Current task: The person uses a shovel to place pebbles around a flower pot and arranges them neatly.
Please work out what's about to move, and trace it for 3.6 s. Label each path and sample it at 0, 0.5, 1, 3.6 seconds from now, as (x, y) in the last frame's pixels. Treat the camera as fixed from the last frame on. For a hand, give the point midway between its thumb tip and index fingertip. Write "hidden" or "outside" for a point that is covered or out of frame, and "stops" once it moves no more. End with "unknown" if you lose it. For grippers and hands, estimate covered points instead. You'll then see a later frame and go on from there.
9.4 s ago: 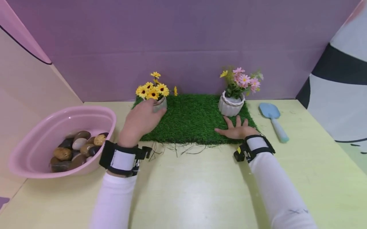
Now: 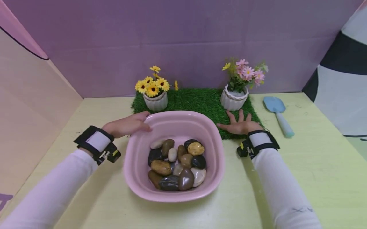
pink plastic basin of pebbles: (174, 156) (185, 153) (191, 151) (201, 149)
smooth black oval pebble: (191, 143) (199, 142) (203, 140) (209, 139)
left hand: (154, 126) (163, 123) (166, 121) (166, 116)
right hand: (222, 122) (253, 126) (250, 126) (252, 121)

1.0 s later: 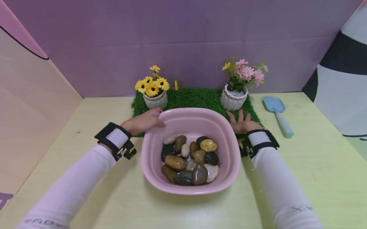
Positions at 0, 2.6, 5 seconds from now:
pink plastic basin of pebbles: (191, 151) (201, 149) (201, 149)
right hand: (249, 126) (252, 121) (272, 112)

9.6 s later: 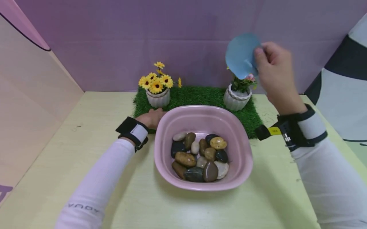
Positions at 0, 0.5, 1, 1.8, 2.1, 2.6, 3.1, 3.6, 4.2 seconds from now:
small blue shovel: (251, 69) (221, 77) (205, 82) (198, 83) (196, 84) (191, 83) (187, 83) (184, 86) (178, 84)
right hand: (252, 51) (223, 61) (209, 65) (204, 68) (203, 69) (200, 70) (198, 72) (196, 80) (203, 86)

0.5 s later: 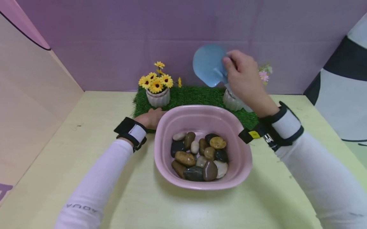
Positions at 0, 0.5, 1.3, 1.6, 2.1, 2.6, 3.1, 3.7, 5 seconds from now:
small blue shovel: (221, 76) (205, 81) (198, 83) (196, 84) (191, 83) (187, 83) (184, 85) (178, 84) (174, 88)
right hand: (223, 61) (209, 65) (204, 68) (203, 69) (200, 69) (198, 72) (195, 80) (202, 86) (222, 116)

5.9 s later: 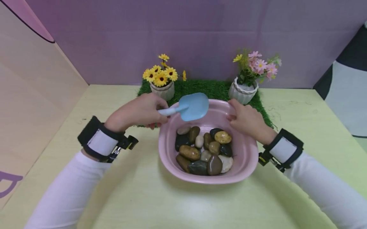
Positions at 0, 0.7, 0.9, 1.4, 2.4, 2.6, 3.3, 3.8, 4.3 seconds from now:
small blue shovel: (179, 109) (180, 119) (182, 124) (185, 118) (195, 124) (194, 124) (199, 126) (202, 129) (204, 130)
smooth black oval pebble: (215, 132) (215, 132) (215, 132) (215, 132) (217, 130) (217, 130) (217, 131) (220, 133) (223, 135)
left hand: (169, 120) (173, 123) (177, 124) (178, 117) (190, 122) (189, 122) (191, 124) (195, 129) (196, 130)

